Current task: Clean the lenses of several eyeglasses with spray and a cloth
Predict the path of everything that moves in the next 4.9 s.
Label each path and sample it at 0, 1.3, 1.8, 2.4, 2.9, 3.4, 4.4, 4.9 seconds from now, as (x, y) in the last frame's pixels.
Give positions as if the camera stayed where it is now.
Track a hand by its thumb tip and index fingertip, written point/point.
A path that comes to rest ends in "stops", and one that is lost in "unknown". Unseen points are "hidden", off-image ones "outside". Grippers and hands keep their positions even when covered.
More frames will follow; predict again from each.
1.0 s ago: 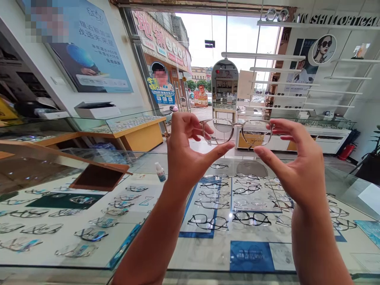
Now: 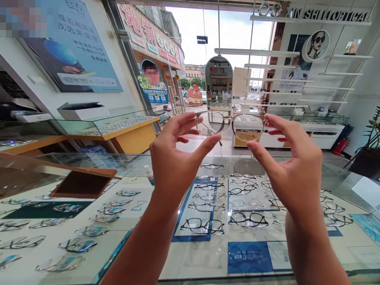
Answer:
left hand: (220, 138)/(199, 116) (224, 138)/(206, 123) (227, 139)/(207, 127) (227, 138)/(206, 127) (224, 139)/(201, 126) (224, 139)/(198, 118) (220, 134)/(195, 107) (220, 133)/(191, 108)

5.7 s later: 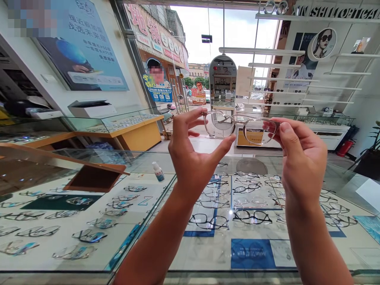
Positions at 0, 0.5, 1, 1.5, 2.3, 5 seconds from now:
clear-framed eyeglasses: (240, 127) (239, 128) (236, 131) (235, 128) (241, 142) (214, 171)
left hand: (233, 136)/(206, 109) (235, 138)/(207, 108) (237, 143)/(202, 110) (227, 136)/(204, 112) (239, 144)/(249, 155) unknown
right hand: (281, 126)/(268, 119) (282, 122)/(268, 123) (277, 126)/(265, 126) (278, 128)/(260, 121) (243, 154)/(241, 142) (213, 160)/(217, 157)

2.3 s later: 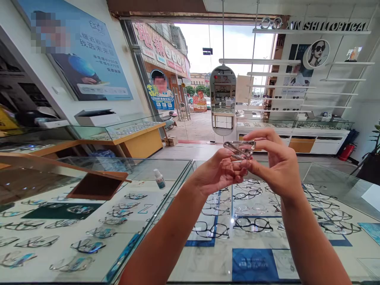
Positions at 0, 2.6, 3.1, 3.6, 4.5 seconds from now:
clear-framed eyeglasses: (239, 149) (215, 177) stops
black round-framed eyeglasses: hidden (217, 171) (219, 158) (241, 172) (236, 180)
right hand: (241, 161)/(239, 149) (213, 166)/(218, 163) (223, 154)/(224, 156) (243, 170)/(239, 172) (237, 179)/(234, 181)

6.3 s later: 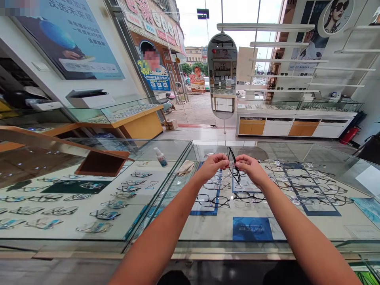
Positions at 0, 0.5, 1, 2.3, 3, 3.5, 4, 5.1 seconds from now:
black round-framed eyeglasses: (233, 165) (233, 166) (236, 169) (237, 160) (238, 158) (235, 158) (242, 154) (253, 147)
small spray bottle: (160, 157) (160, 157) (160, 157) (160, 157) (160, 157) (160, 157) (160, 157) (206, 151)
left hand: (231, 162)/(226, 164) (227, 163)/(223, 165) (217, 172)/(212, 170) (234, 170)/(229, 171) (230, 160)/(223, 162) (224, 153)/(219, 156) (190, 142)/(188, 145) (197, 133)/(209, 150)
right hand: (232, 165)/(235, 161) (234, 166)/(238, 168) (245, 172)/(246, 173) (236, 162)/(236, 163) (240, 156)/(241, 157) (242, 153)/(243, 152) (247, 150)/(249, 150) (249, 146)/(256, 151)

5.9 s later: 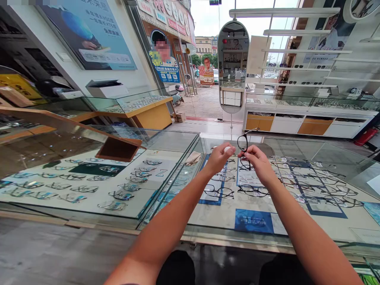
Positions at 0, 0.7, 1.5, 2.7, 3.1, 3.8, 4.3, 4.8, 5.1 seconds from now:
black round-framed eyeglasses: (244, 151) (246, 149) (250, 149) (250, 147) (250, 148) (250, 147) (248, 149) (251, 147) (251, 147)
small spray bottle: (229, 150) (236, 158) (173, 142) (171, 148) stops
beige cleaning cloth: (192, 158) (192, 158) (192, 158) (192, 158) (195, 157) (212, 146) (238, 156) (243, 158) (244, 157)
left hand: (236, 145)/(230, 154) (245, 158)/(237, 160) (179, 145)/(174, 139) (200, 150)/(199, 149) (198, 157)/(195, 156) (202, 129)/(206, 135) (230, 139)/(233, 147) (237, 148)/(234, 152) (243, 155)/(236, 157)
right hand: (242, 152)/(246, 155) (247, 148)/(251, 154) (250, 147)/(255, 151) (249, 146)/(255, 151) (249, 147)/(255, 151) (252, 145)/(255, 150) (251, 146)/(250, 151) (250, 145)/(254, 150) (249, 146)/(253, 150)

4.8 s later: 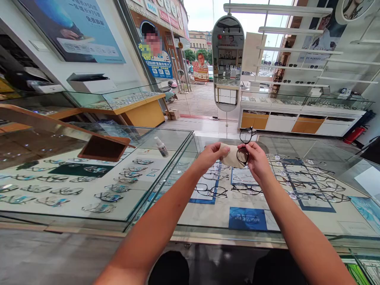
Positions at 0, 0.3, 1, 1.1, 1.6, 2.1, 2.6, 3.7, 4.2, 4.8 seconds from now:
black round-framed eyeglasses: (245, 146) (244, 145) (240, 147) (240, 147) (240, 147) (240, 146) (241, 148) (237, 145) (239, 148) (237, 150)
beige cleaning cloth: (233, 156) (234, 156) (237, 163) (237, 163) (233, 160) (233, 158) (231, 158) (228, 154) (229, 155) (225, 151)
left hand: (231, 147)/(227, 151) (236, 153)/(230, 156) (243, 158)/(242, 155) (245, 161)/(243, 158) (242, 154)/(239, 149) (241, 154)/(240, 152) (243, 158)/(236, 158) (237, 150)/(230, 153) (240, 153)/(235, 154) (225, 138)/(229, 150)
right hand: (244, 143)/(247, 148) (242, 144)/(247, 148) (241, 147)/(243, 150) (241, 147)/(243, 150) (239, 148)/(240, 151) (240, 147)/(241, 150) (239, 150)/(242, 155) (237, 147)/(236, 153) stops

